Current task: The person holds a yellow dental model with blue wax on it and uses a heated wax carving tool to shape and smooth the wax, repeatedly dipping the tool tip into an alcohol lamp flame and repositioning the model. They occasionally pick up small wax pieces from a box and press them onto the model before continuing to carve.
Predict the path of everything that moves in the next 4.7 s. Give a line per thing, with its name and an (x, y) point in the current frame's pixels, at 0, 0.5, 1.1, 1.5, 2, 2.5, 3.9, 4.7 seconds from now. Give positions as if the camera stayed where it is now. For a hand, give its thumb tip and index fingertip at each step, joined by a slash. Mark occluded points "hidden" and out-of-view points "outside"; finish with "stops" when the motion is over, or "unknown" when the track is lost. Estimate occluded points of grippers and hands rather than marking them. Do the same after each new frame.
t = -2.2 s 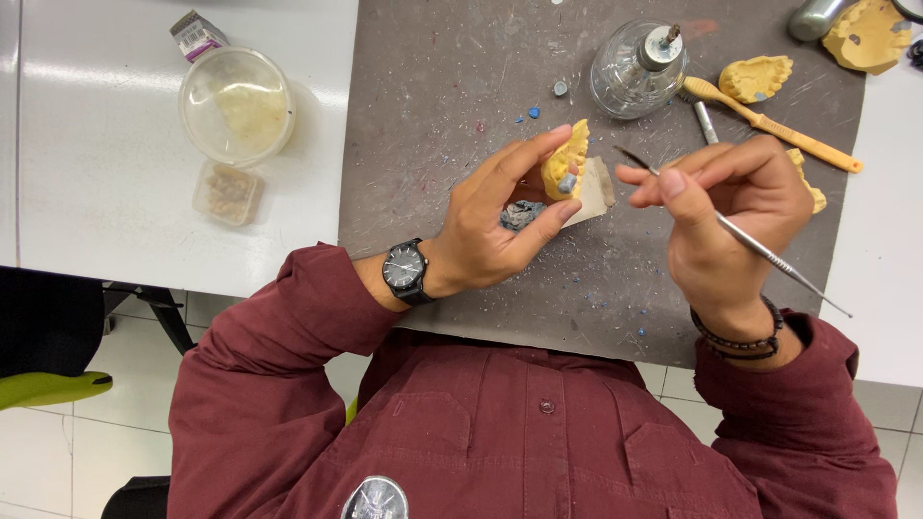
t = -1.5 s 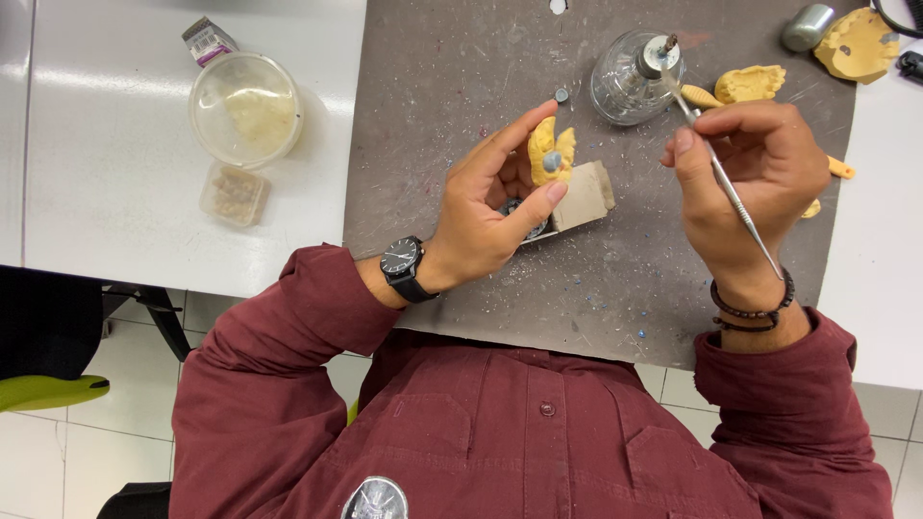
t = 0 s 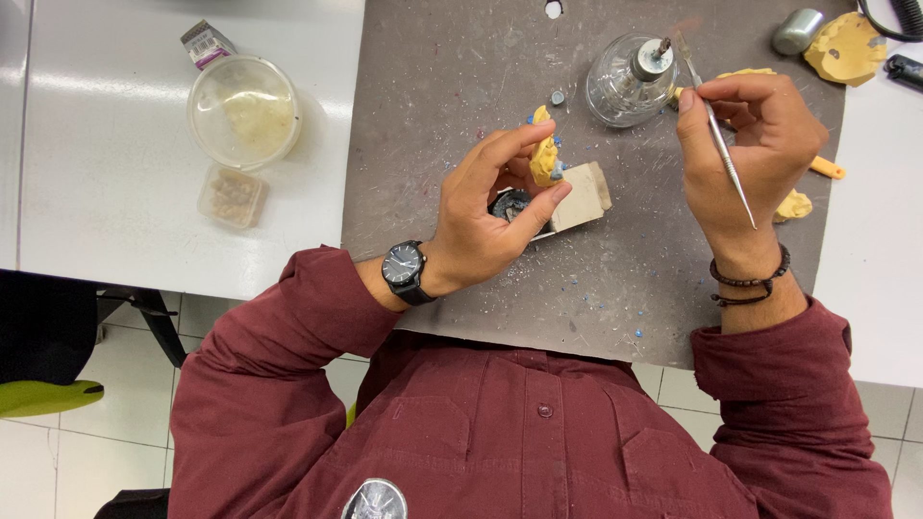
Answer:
yellow dental arch model with blue wax: (545, 153) (548, 150) (536, 126) (510, 112) (528, 118) (575, 150) stops
thin metal wax carving tool: (718, 140) (717, 138) (735, 176) (610, 242) (622, 224) (690, 226) (681, 246) (677, 250)
left hand: (560, 192)/(549, 124) (562, 193)/(551, 125) (544, 168)/(522, 102) (527, 135)/(503, 74) (541, 146)/(522, 81) (568, 192)/(576, 133) (564, 189)/(570, 140) (560, 187)/(568, 140)
right hand: (693, 97)/(707, 99) (692, 96)/(708, 99) (686, 136)/(691, 134) (554, 211)/(576, 219) (573, 197)/(596, 206) (628, 187)/(656, 195) (613, 201)/(641, 213) (608, 205)/(637, 217)

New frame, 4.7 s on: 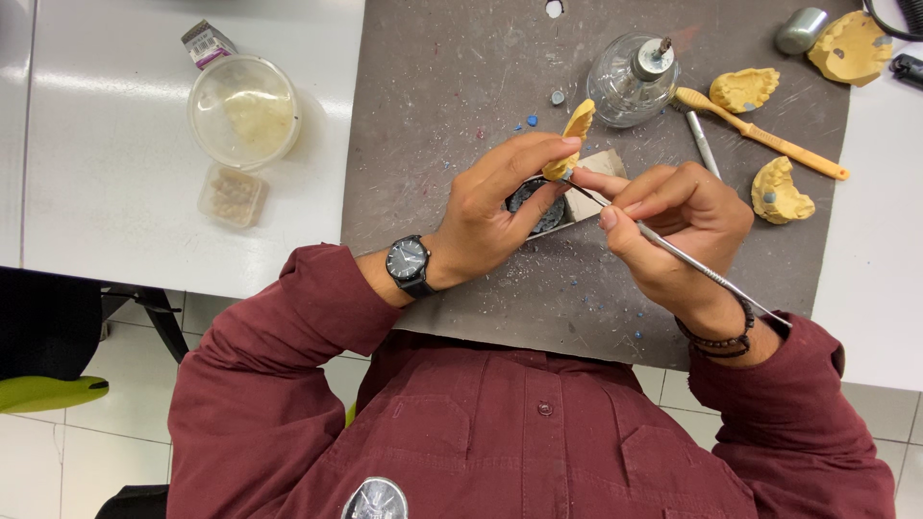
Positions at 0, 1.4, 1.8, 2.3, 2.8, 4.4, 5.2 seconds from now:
yellow dental arch model with blue wax: (570, 146) (568, 148) (568, 148) (553, 155) (489, 120) (539, 190) (546, 206)
thin metal wax carving tool: (676, 252) (683, 248) (686, 246) (714, 186) (659, 187) stops
small blue-grey wax crown: (557, 98) (557, 98) (557, 98) (557, 98) (557, 98) hidden (588, 196)
left hand: (560, 188)/(567, 140) (567, 190)/(571, 135) (566, 190)/(570, 133) (534, 185)/(533, 109) (462, 141)/(446, 49) (570, 229)/(577, 107) (572, 249)/(577, 111)
right hand: (607, 206)/(636, 218) (618, 200)/(647, 212) (619, 195)/(651, 207) (684, 158)/(707, 139) (640, 155)/(645, 138) unknown

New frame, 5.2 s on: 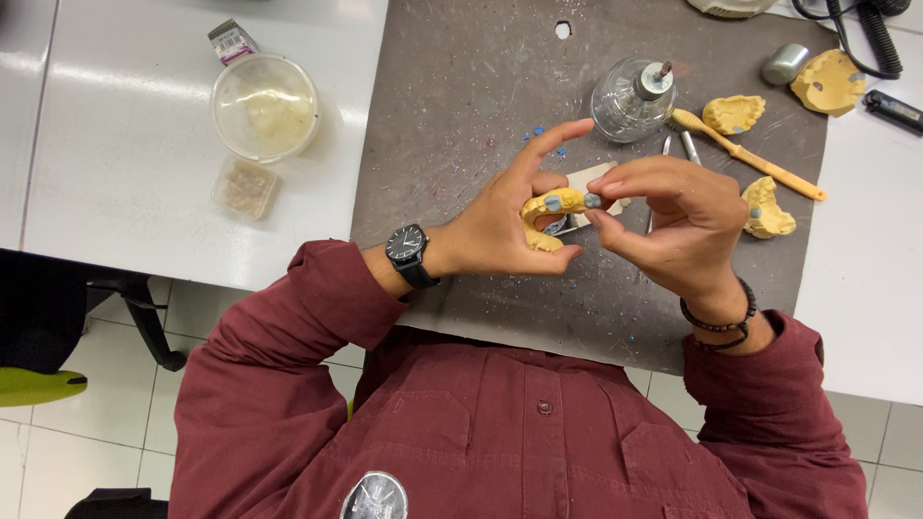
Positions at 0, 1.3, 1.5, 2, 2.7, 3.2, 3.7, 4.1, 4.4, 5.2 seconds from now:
yellow dental arch model with blue wax: (549, 212) (553, 220) (553, 220) (551, 224) (554, 220) (565, 227) (569, 197) (573, 171) (585, 184) (583, 207)
small blue-grey wax crown: (593, 200) (574, 212) (574, 211) (571, 215) (569, 219) (573, 222) (571, 184) (570, 150) (570, 172) (564, 202)
left hand: (572, 254)/(582, 124) (574, 257)/(588, 136) (575, 254)/(588, 136) (571, 255)/(590, 141) (575, 250)/(594, 143) (575, 224)/(604, 172) (571, 223)/(606, 181) (567, 217)/(556, 116) (568, 206)/(566, 150) (571, 234)/(571, 189)
right hand: (594, 212)/(607, 186) (579, 217)/(589, 177) (576, 220)/(588, 179) (576, 222)/(580, 198) (577, 225)/(579, 203) (585, 227)/(600, 200) (580, 224)/(598, 187) (574, 206)/(589, 166) (589, 207)/(598, 171) (578, 234)/(594, 198)

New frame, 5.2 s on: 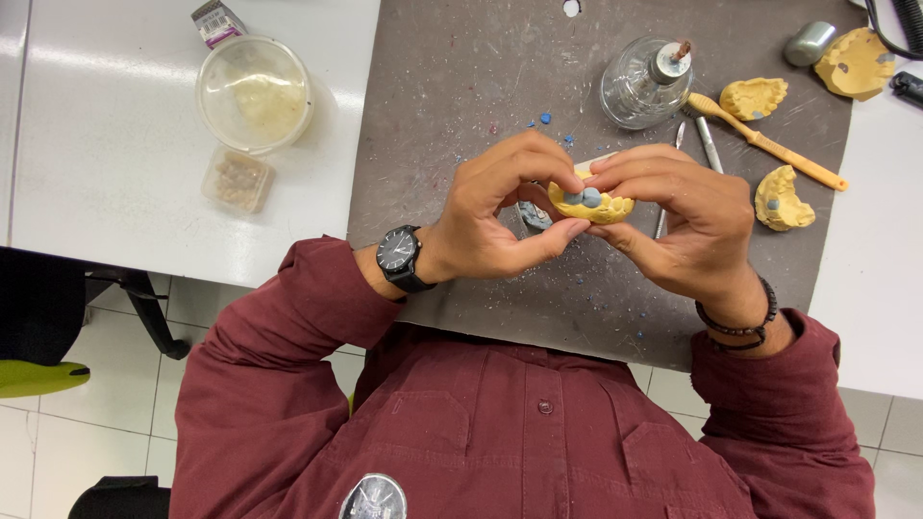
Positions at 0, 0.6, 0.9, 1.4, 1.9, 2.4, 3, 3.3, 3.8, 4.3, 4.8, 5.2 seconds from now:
yellow dental arch model with blue wax: (591, 200) (593, 198) (593, 196) (595, 196) (593, 197) (588, 199) (597, 199) (596, 198) (606, 201) (606, 198) (599, 188) (603, 177)
small blue-grey wax crown: (573, 198) (574, 192) (574, 190) (574, 187) (568, 190) (548, 153) (575, 189) (577, 195) (576, 204) (575, 212) (519, 112) hidden
left hand: (578, 228)/(579, 181) (580, 223)/(582, 166) (581, 221)/(585, 162) (561, 190)/(572, 153) (560, 192)/(568, 161) (545, 163)/(539, 121) (564, 196)/(565, 181) (570, 222)/(572, 187) (579, 243)/(577, 206) (574, 233)/(577, 189) (521, 126)/(513, 112) (559, 211)/(581, 102)
right hand: (585, 228)/(603, 190) (592, 221)/(606, 183) (592, 220)/(603, 180) (591, 218)/(603, 181) (586, 221)/(597, 181) (591, 223)/(600, 187) (590, 222)/(601, 183) (592, 221)/(609, 182) (590, 221)/(613, 198) (596, 216)/(615, 197) (591, 208)/(607, 193) (580, 206)/(611, 193)

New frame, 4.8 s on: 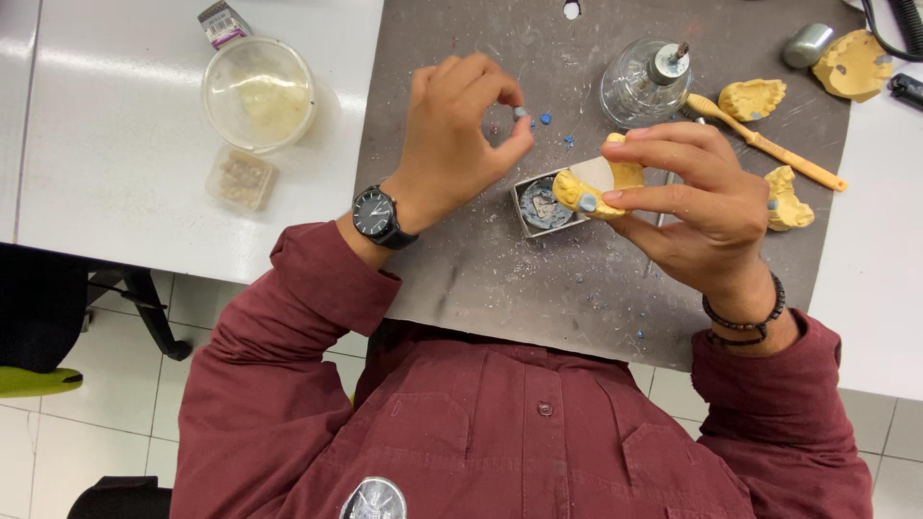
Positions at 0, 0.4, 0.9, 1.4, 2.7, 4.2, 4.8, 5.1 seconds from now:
yellow dental arch model with blue wax: (598, 187) (602, 177) (536, 132) (530, 157) (550, 161) (568, 172) stops
thin metal wax carving tool: (666, 193) (666, 193) (666, 193) (710, 165) (764, 137) (756, 134) stops
small blue-grey wax crown: (519, 112) hidden hidden hidden (495, 124) stops
left hand: (521, 127)/(514, 112) (559, 210)/(580, 102) (523, 128)/(545, 62) (511, 165)/(562, 145) (537, 184)/(574, 116) (583, 214)/(581, 137) (582, 217)/(583, 146) (580, 205)/(592, 140)
right hand: (591, 207)/(606, 192) (580, 205)/(610, 192) (664, 184)/(694, 179) (711, 152)/(702, 138) (724, 99)/(737, 100) (714, 95)/(726, 100) stops

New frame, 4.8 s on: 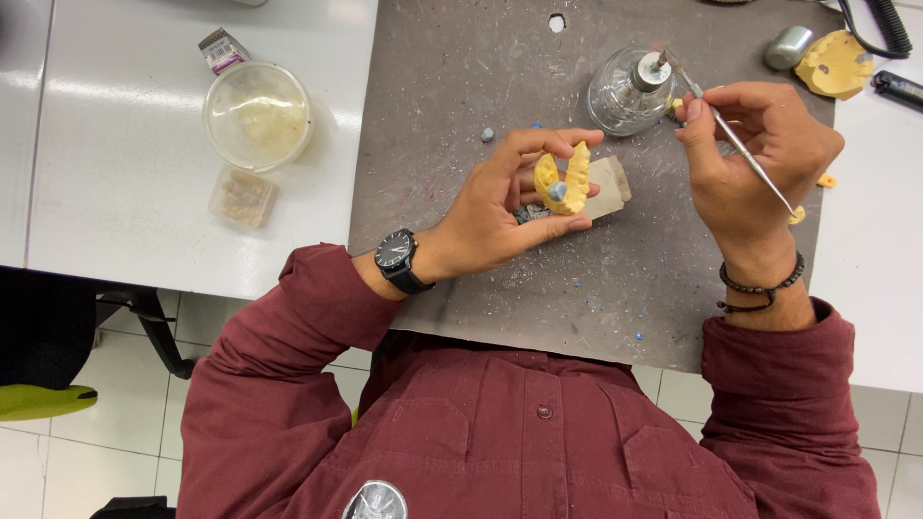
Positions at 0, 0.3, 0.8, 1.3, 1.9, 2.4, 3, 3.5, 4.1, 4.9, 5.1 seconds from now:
yellow dental arch model with blue wax: (562, 180) (560, 174) (551, 164) (546, 159) (496, 114) (512, 129) (523, 134) (552, 171) stops
thin metal wax carving tool: (733, 136) (732, 137) (734, 137) (730, 131) (719, 182) (636, 215) (745, 186) (687, 250) stops
left hand: (576, 222)/(573, 152) (573, 210)/(581, 147) (569, 206)/(555, 139) (567, 195)/(544, 129) (533, 134)/(489, 87) (544, 150)/(508, 102) (554, 163)/(518, 109) (562, 207)/(570, 127) stops
right hand: (696, 99)/(709, 103) (695, 100)/(708, 103) (694, 99)/(708, 102) (700, 95)/(706, 97) (636, 162)/(650, 155) (577, 209)/(591, 206) (668, 184)/(670, 175) (614, 215)/(641, 216) (609, 216)/(632, 218) stops

